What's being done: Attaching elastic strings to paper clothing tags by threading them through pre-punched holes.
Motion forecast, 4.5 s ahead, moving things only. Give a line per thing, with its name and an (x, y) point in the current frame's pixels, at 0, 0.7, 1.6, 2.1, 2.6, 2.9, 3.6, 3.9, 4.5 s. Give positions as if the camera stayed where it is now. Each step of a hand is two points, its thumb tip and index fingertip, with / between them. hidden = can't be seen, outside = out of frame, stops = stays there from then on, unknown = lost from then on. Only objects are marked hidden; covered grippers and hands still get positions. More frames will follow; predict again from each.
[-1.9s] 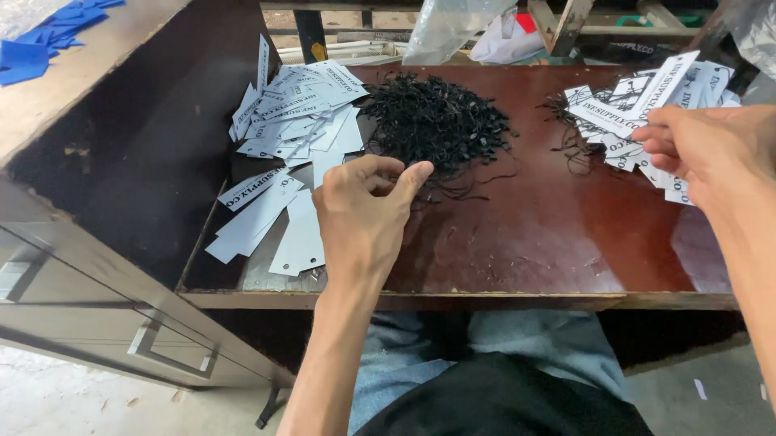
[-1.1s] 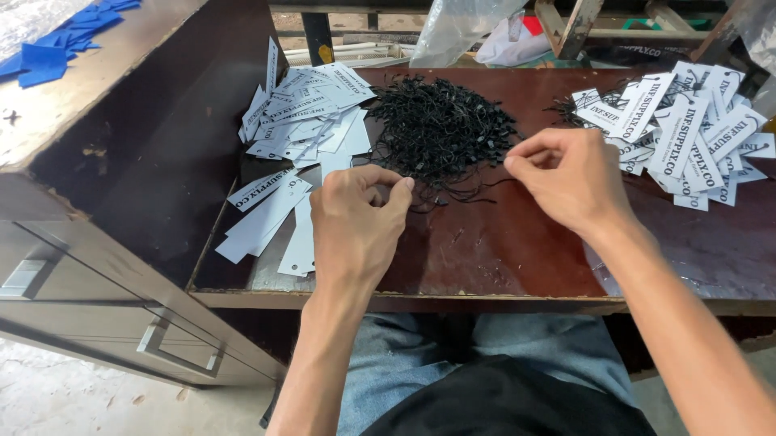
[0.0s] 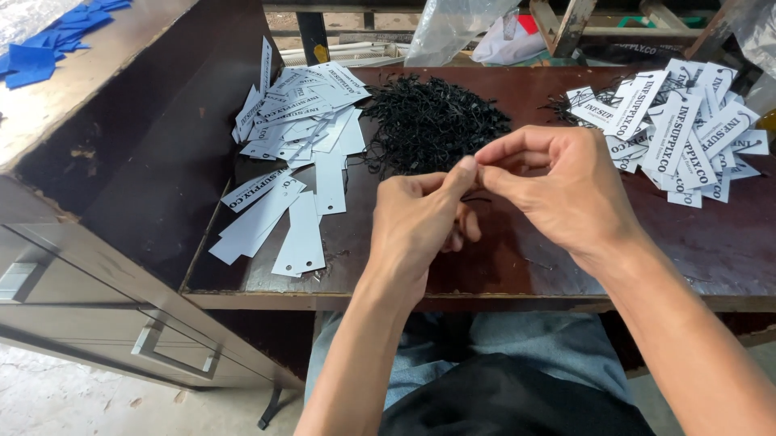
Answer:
white printed paper tag: (330, 183) (330, 183) (330, 183) (330, 183) (330, 183) (330, 183) hidden hidden (343, 164)
black elastic string: (473, 172) (463, 189) (421, 191) (445, 176) (456, 182) (455, 181) (476, 193) stops
left hand: (474, 157)/(488, 199) (464, 156)/(461, 213) (357, 133)/(353, 140) (410, 143)/(416, 153) (464, 185)/(463, 203) (441, 178)/(427, 162) (321, 201)/(325, 192) (346, 194)/(321, 174) (345, 201)/(304, 150)
right hand: (473, 170)/(471, 164) (460, 191)/(466, 190) (491, 220)/(490, 226) (483, 185)/(474, 182) (460, 181)/(455, 185) (472, 169)/(465, 171) (478, 167)/(474, 169) (473, 172)/(469, 170) (473, 177)/(475, 174)

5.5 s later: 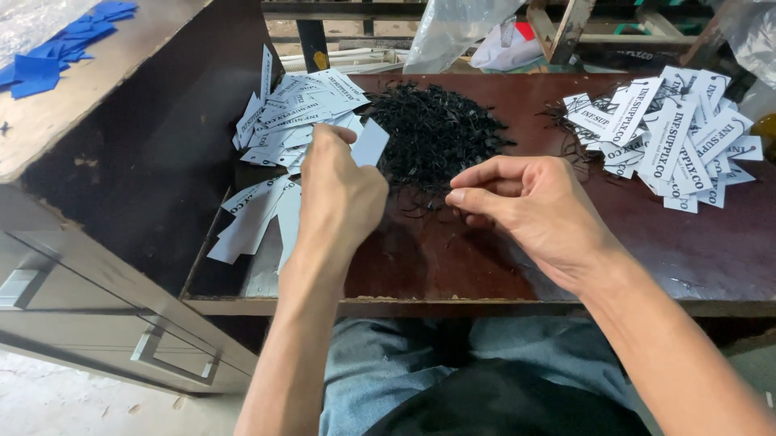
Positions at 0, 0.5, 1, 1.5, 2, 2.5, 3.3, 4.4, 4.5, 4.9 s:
white printed paper tag: (369, 145) (432, 174) (441, 173) (445, 178) (449, 184) (453, 173) (433, 172) (360, 149) (355, 149) (344, 146)
black elastic string: (449, 200) (437, 190) (442, 186) (436, 188) (441, 191) (444, 191) (448, 210) (466, 152) (465, 155) (465, 170)
left hand: (354, 184)/(350, 144) (414, 189)/(429, 158) (425, 186)/(448, 179) (424, 187)/(440, 168) (436, 185)/(451, 186) (438, 179)/(442, 206) (427, 159)/(425, 161) (350, 152)/(321, 143) (344, 151)/(322, 148) (332, 146)/(296, 141)
right hand: (450, 197)/(450, 189) (438, 193)/(445, 180) (437, 176)/(452, 174) (439, 187)/(452, 165) (445, 194)/(446, 179) (448, 197)/(441, 180) (451, 219)/(439, 207) (533, 137)/(537, 133) (537, 140)/(543, 136) (539, 176)/(543, 179)

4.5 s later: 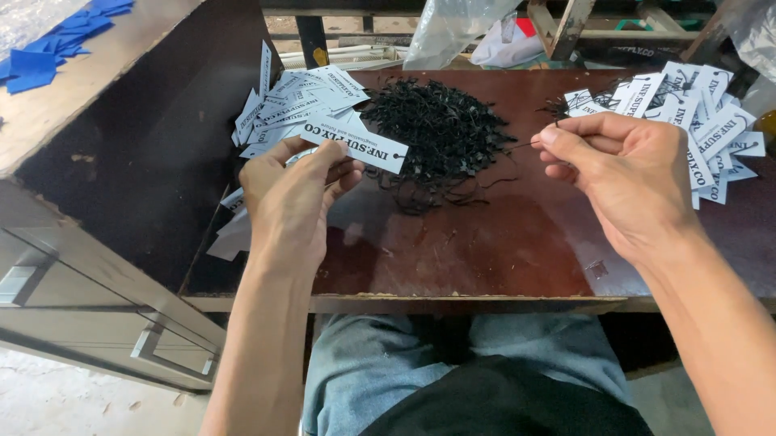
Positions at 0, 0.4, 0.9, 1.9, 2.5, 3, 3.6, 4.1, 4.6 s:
white printed paper tag: (355, 143) (344, 140) (437, 176) (668, 85) (717, 100) (711, 105) (703, 109) stops
black elastic string: (467, 150) (466, 165) (466, 203) hidden hidden hidden hidden hidden hidden
left hand: (344, 146)/(322, 143) (332, 140)/(296, 136) (433, 165)/(427, 147) (396, 158)/(398, 160) (398, 168)/(403, 178) (397, 170)/(404, 179) (400, 172)/(407, 184) (403, 176)/(417, 171) (446, 178)/(459, 172)
right hand: (539, 134)/(545, 131) (541, 171)/(545, 174) (492, 151)/(479, 154) (699, 118)/(705, 121) (728, 140)/(716, 131) (711, 136)/(724, 140) (539, 151)/(540, 149) (460, 175)/(455, 174) (450, 176)/(454, 168)

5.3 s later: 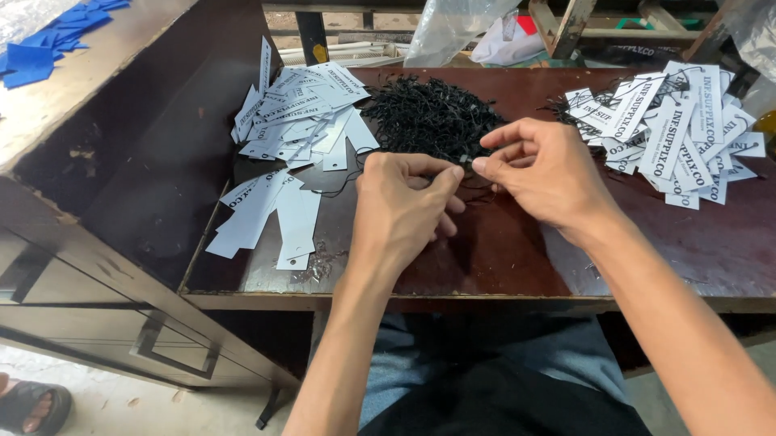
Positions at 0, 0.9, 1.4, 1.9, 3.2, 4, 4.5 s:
black elastic string: (469, 173) (457, 177) (443, 184) (426, 169) (460, 163) (476, 179) (475, 180)
left hand: (454, 170)/(464, 171) (445, 170)/(464, 168) (420, 140)/(394, 140) (357, 111)/(332, 105) (444, 167)/(460, 139) (315, 145)/(297, 163) (311, 156)/(291, 132)
right hand: (480, 169)/(482, 147) (457, 190)/(462, 165) (462, 203)/(460, 186) (488, 203)/(481, 205) (461, 162)/(456, 162) (481, 162)/(477, 164) (482, 162)/(480, 160)

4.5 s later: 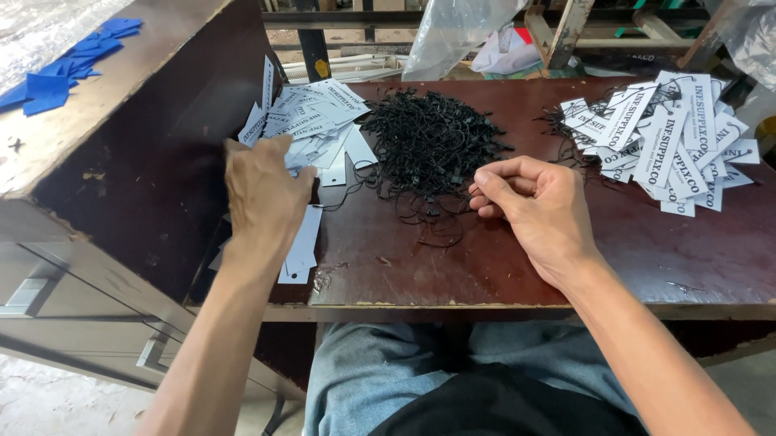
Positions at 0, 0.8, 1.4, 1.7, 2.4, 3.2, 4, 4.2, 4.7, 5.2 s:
white printed paper tag: hidden (314, 147) (381, 143) (406, 142) (425, 152) (424, 135) (413, 128) (409, 131) (379, 129) (341, 131)
black elastic string: (470, 194) (472, 194) (460, 196) (444, 193) (445, 187) (443, 181) (442, 178) (444, 174) (451, 152) (461, 145)
left hand: (312, 172)/(293, 149) (291, 162)/(296, 150) (379, 165)/(374, 165) (418, 170)/(411, 168) (439, 171)/(410, 158) (442, 174)/(443, 157) (431, 173)/(427, 160) (426, 169)/(424, 162) (406, 160)/(395, 164) (370, 154)/(362, 159)
right hand: (477, 176)/(475, 174) (478, 177)/(476, 174) (460, 184)/(462, 174) (446, 183)/(448, 178) (442, 171)/(439, 178) (448, 168)/(435, 175) (439, 164)/(433, 167) (444, 164)/(442, 156) (482, 141)/(476, 140) (541, 138)/(539, 136)

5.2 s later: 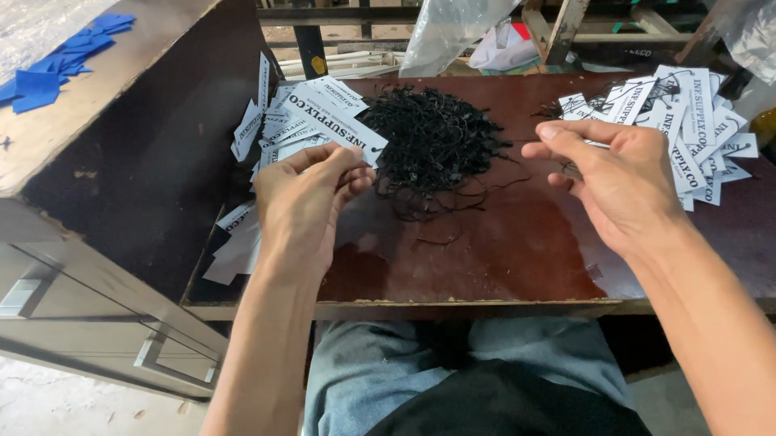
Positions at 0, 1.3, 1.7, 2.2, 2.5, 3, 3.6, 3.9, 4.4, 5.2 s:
white printed paper tag: (336, 125) (512, 113) (685, 96) (658, 105) stops
black elastic string: hidden hidden hidden hidden hidden hidden (457, 187) (451, 190) (445, 178) (438, 191)
left hand: (366, 150)/(359, 155) (407, 153)/(394, 127) (390, 163)/(394, 157) (364, 183)/(376, 183) (387, 186)/(393, 179) (410, 187)/(418, 178) (431, 189)/(439, 186) (431, 189)/(439, 188) (436, 144)/(473, 183) (398, 142)/(398, 144)
right hand: (540, 132)/(538, 130) (549, 158)/(545, 152) (692, 114)/(699, 118) (525, 160)/(526, 157) (450, 186)/(449, 173) (463, 181)/(460, 175) (469, 177)/(469, 174) (464, 184)/(461, 183) (450, 173)/(461, 173) (467, 212)/(471, 218)

